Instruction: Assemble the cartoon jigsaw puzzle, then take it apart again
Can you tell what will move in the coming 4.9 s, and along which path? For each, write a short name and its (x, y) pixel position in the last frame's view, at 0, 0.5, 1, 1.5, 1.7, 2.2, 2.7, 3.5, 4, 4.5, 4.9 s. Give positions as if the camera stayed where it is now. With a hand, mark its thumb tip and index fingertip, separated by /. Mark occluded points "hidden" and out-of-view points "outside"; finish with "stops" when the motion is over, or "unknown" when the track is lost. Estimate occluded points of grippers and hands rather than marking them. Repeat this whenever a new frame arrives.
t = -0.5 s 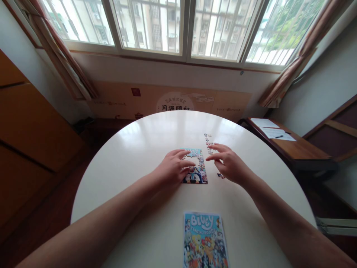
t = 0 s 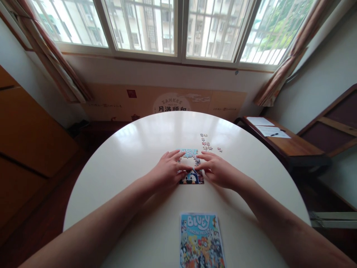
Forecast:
left hand: (185, 174)/(191, 170) (186, 175)/(192, 166) (194, 184)/(198, 166) (191, 172)/(192, 157) (181, 156)/(183, 148) (167, 145)/(173, 142) (164, 142)/(169, 142) stops
right hand: (205, 171)/(192, 171) (213, 156)/(201, 153) (223, 145)/(217, 143) (226, 147)/(222, 142) (224, 145)/(221, 140) (227, 138)/(224, 133) (221, 140)/(215, 137) (227, 137)/(221, 133) stops

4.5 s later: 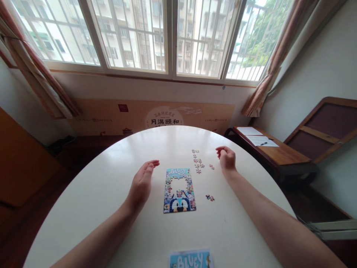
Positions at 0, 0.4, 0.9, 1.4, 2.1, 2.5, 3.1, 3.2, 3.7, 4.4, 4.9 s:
dark multicolored jigsaw piece: (210, 197) (210, 197) (210, 197) (210, 197) (215, 199) (184, 181) (178, 183) (178, 182) (178, 185) (173, 191) (177, 195)
left hand: (153, 164)/(159, 163) (153, 164)/(160, 164) (152, 164)/(159, 164) (153, 164)/(159, 164) (154, 166)/(160, 165) (167, 177)/(170, 177) (176, 191)/(177, 186) (175, 189)/(176, 186) (172, 186)/(176, 184) (173, 196)/(176, 194) (173, 195)/(175, 197)
right hand: (221, 153)/(216, 151) (222, 153)/(217, 150) (220, 152)/(214, 151) (214, 190)/(210, 188) (218, 207)/(217, 203) (184, 186)/(182, 182) (177, 180)/(178, 177) (178, 181)/(178, 177) (178, 184)/(176, 178) (185, 187)/(185, 187) (187, 196)/(183, 198)

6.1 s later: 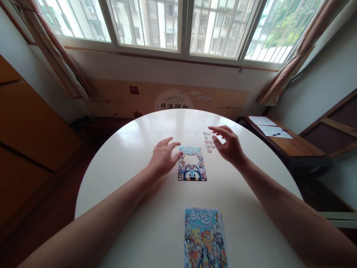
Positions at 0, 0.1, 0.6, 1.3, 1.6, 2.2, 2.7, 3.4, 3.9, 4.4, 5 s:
small reddish jigsaw piece: (222, 148) (222, 148) (222, 148) (222, 148) (224, 148) (225, 152) (227, 159) (195, 158) (191, 159) stops
left hand: (181, 154)/(180, 146) (182, 154)/(178, 145) (186, 160)/(178, 145) (186, 161)/(178, 145) (182, 152)/(178, 144) (178, 147)/(176, 142) (178, 147)/(179, 143) (184, 162)/(186, 153) (185, 163)/(190, 157) (184, 162)/(190, 159) (184, 162)/(191, 162)
right hand: (215, 138)/(208, 130) (228, 132)/(224, 122) (233, 137)/(232, 129) (224, 143)/(220, 141) (227, 149)/(218, 146) (227, 151)/(226, 152) (228, 161)/(228, 161) (199, 160)/(196, 159) (194, 161)/(190, 156) (196, 162)/(194, 161) (195, 163)/(192, 163)

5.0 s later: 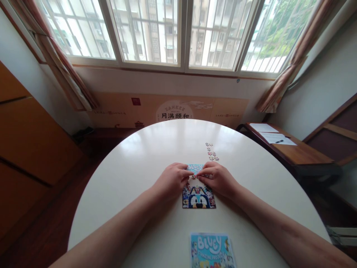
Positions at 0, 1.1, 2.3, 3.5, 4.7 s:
left hand: (188, 177)/(195, 177) (185, 178)/(195, 176) (173, 164)/(177, 167) (166, 152)/(171, 158) (165, 153)/(172, 158)
right hand: (200, 177)/(196, 177) (201, 177)/(196, 177) (225, 153)/(222, 147) (212, 152)/(214, 153) (213, 156)/(211, 155)

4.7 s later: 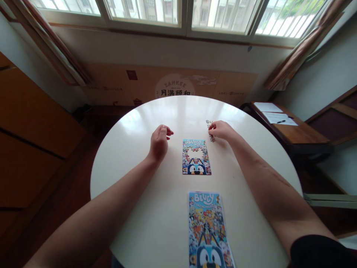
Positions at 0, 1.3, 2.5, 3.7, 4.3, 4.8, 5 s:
small patterned jigsaw piece: (210, 130) (212, 127) (190, 137) (188, 156) stops
left hand: (164, 128)/(171, 133) (164, 128)/(170, 134) (185, 138)/(186, 141) (184, 145)/(183, 147) (184, 152)/(186, 154) (186, 154)/(186, 153) (186, 155)/(186, 153)
right hand: (211, 133)/(209, 132) (214, 128)/(211, 128) (189, 136)/(193, 138) (192, 156)/(190, 159) (192, 158)/(189, 161) (192, 160)/(190, 163) (193, 161)/(192, 164)

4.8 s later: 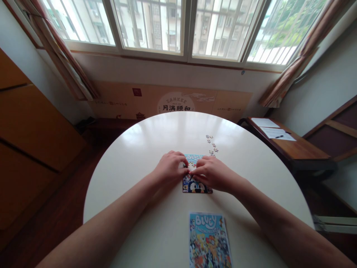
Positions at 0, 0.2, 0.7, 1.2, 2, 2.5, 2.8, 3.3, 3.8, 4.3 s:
left hand: (188, 170)/(188, 169) (188, 170)/(187, 168) (189, 171)/(188, 168) (188, 164)/(188, 166) (193, 169)/(189, 167) (189, 167)/(189, 166) (188, 163)/(189, 164) (185, 157)/(187, 158) (182, 155)/(184, 155) (182, 156)/(185, 156)
right hand: (194, 176)/(192, 179) (195, 177)/(194, 180) (197, 177)/(194, 180) (221, 149)/(213, 148) (230, 146)/(225, 144) (227, 146)/(223, 144) (227, 146)/(223, 144) (225, 145)/(220, 141) (217, 139)/(213, 135) (212, 131)/(210, 133)

